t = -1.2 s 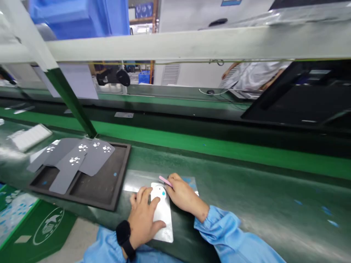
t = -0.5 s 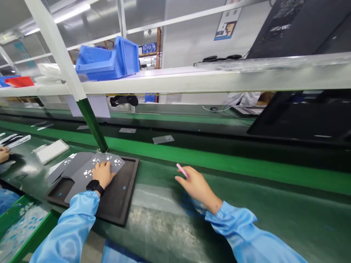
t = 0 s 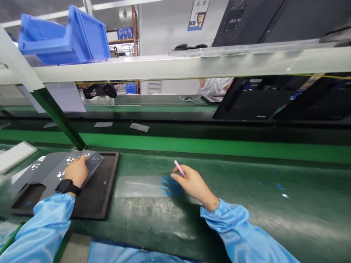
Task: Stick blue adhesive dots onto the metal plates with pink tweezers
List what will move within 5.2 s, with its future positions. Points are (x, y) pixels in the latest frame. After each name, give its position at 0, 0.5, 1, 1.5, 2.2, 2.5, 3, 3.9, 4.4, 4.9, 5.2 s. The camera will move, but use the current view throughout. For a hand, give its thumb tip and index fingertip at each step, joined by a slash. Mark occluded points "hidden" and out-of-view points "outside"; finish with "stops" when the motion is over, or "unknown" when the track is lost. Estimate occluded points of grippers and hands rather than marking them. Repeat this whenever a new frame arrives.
pink tweezers: (179, 169) (170, 173) (168, 175) (169, 174) (160, 176) (160, 177) (160, 177) (162, 181) (163, 186) (163, 187) (167, 180)
gray and silver metal plate: (92, 164) (138, 186) (151, 208) stops
blue adhesive dot: hidden hidden hidden (160, 189) (152, 193) (152, 193) (152, 193) (152, 192) (152, 192) (151, 193) hidden
left hand: (83, 165)/(85, 162) (134, 201)/(140, 199) (150, 216)/(151, 202) (152, 212)/(149, 200) (154, 214)/(152, 201) (154, 213)/(152, 201) (153, 213)/(153, 198) (153, 214)/(154, 195) (153, 214)/(154, 195) stops
right hand: (172, 174)/(172, 173) (164, 173)/(164, 179) (161, 178)/(162, 180) (159, 176)/(163, 181) (154, 180)/(154, 184) (154, 180)/(154, 185) (154, 181)/(154, 185) (154, 185)/(154, 189) (155, 187)/(154, 193) (155, 188)/(154, 194) (159, 181)/(157, 186)

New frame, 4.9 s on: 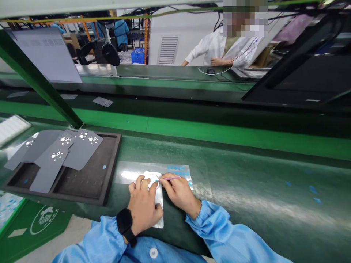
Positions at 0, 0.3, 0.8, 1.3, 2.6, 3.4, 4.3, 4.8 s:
pink tweezers: (171, 178) (176, 172) (150, 170) (155, 167) (197, 168) (181, 155) (173, 172) (173, 174)
gray and silver metal plate: (156, 199) (155, 202) (132, 220) (134, 209) (119, 110) stops
gray and silver metal plate: (85, 151) (85, 151) (85, 151) (85, 151) (139, 169) (150, 204) (155, 207) (156, 207)
left hand: (156, 204)/(158, 184) (157, 205)/(156, 184) (159, 197)/(152, 184) (120, 191)/(121, 184) (127, 185)/(138, 175) (153, 193)/(154, 181) (160, 197)/(155, 185) (161, 198)/(155, 188)
right hand: (161, 179)/(158, 184) (166, 172)/(164, 176) (155, 185)/(151, 181) (155, 172)/(152, 169) (188, 164)/(183, 169) (172, 157)/(174, 160) (163, 173)/(165, 178) (162, 174)/(165, 180)

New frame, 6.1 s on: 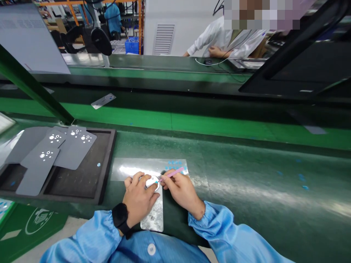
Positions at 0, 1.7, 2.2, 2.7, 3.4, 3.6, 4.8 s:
pink tweezers: (172, 174) (172, 182) (161, 170) (170, 132) (159, 155) (164, 158) (166, 166)
gray and silver metal plate: (153, 204) (160, 205) (153, 220) (151, 170) (160, 91) stops
gray and silver metal plate: (77, 150) (77, 150) (77, 150) (77, 150) (83, 145) (83, 144) (150, 201)
blue adhesive dot: (156, 183) (158, 182) (157, 183) (163, 143) hidden hidden hidden
right hand: (162, 175)/(162, 180) (163, 181)/(161, 188) (165, 174)/(159, 175) (164, 141)/(162, 139) (153, 160)/(152, 159) (157, 166)/(156, 164) (154, 178)/(149, 164)

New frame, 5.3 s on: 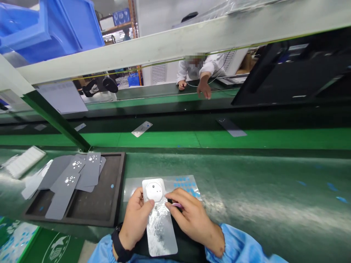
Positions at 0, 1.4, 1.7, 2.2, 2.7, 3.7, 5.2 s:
pink tweezers: (175, 205) (192, 177) (209, 173) (184, 169) (183, 170) (180, 178) (176, 180)
gray and silver metal plate: (159, 218) (162, 202) (153, 218) (163, 217) (165, 217) stops
left hand: (156, 200)/(153, 193) (158, 188)/(156, 175) (150, 200)/(141, 179) (155, 204)/(157, 185) (158, 205)/(160, 190) (166, 208)/(163, 191) (168, 210)/(164, 192)
right hand: (168, 202)/(162, 199) (181, 180)/(178, 176) (201, 169)/(197, 176) (175, 173)/(177, 175) (174, 174)/(177, 177) (170, 180)/(176, 186) (167, 183)/(169, 187)

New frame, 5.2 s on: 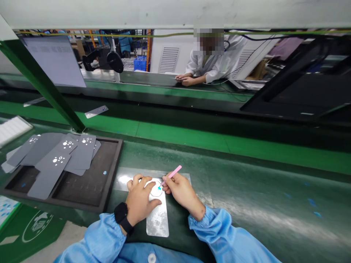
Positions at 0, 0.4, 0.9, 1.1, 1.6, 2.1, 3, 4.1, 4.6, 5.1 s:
pink tweezers: (172, 175) (172, 175) (176, 179) (175, 182) (174, 187) stops
left hand: (159, 202)/(157, 185) (159, 202)/(159, 190) stops
right hand: (162, 176)/(163, 180) (162, 177)/(163, 180) (164, 180)/(165, 185) (164, 183)/(163, 190) (164, 185)/(161, 191) stops

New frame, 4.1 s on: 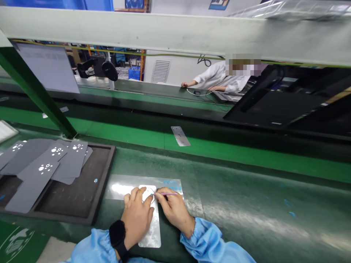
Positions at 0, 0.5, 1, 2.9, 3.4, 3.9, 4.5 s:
pink tweezers: (167, 194) (166, 194) (166, 194) (145, 121) (142, 130) (173, 146) (189, 195)
gray and silver metal plate: (151, 217) (151, 216) (151, 216) (135, 140) (118, 121) stops
gray and silver metal plate: (180, 136) (180, 136) (180, 136) hidden (141, 124) (155, 152) (146, 225)
right hand: (157, 192)/(154, 199) (157, 192)/(154, 199) (157, 192)/(154, 199) (142, 132)/(142, 127) (144, 136)/(145, 134) (165, 152)/(158, 152) (175, 203)/(172, 201)

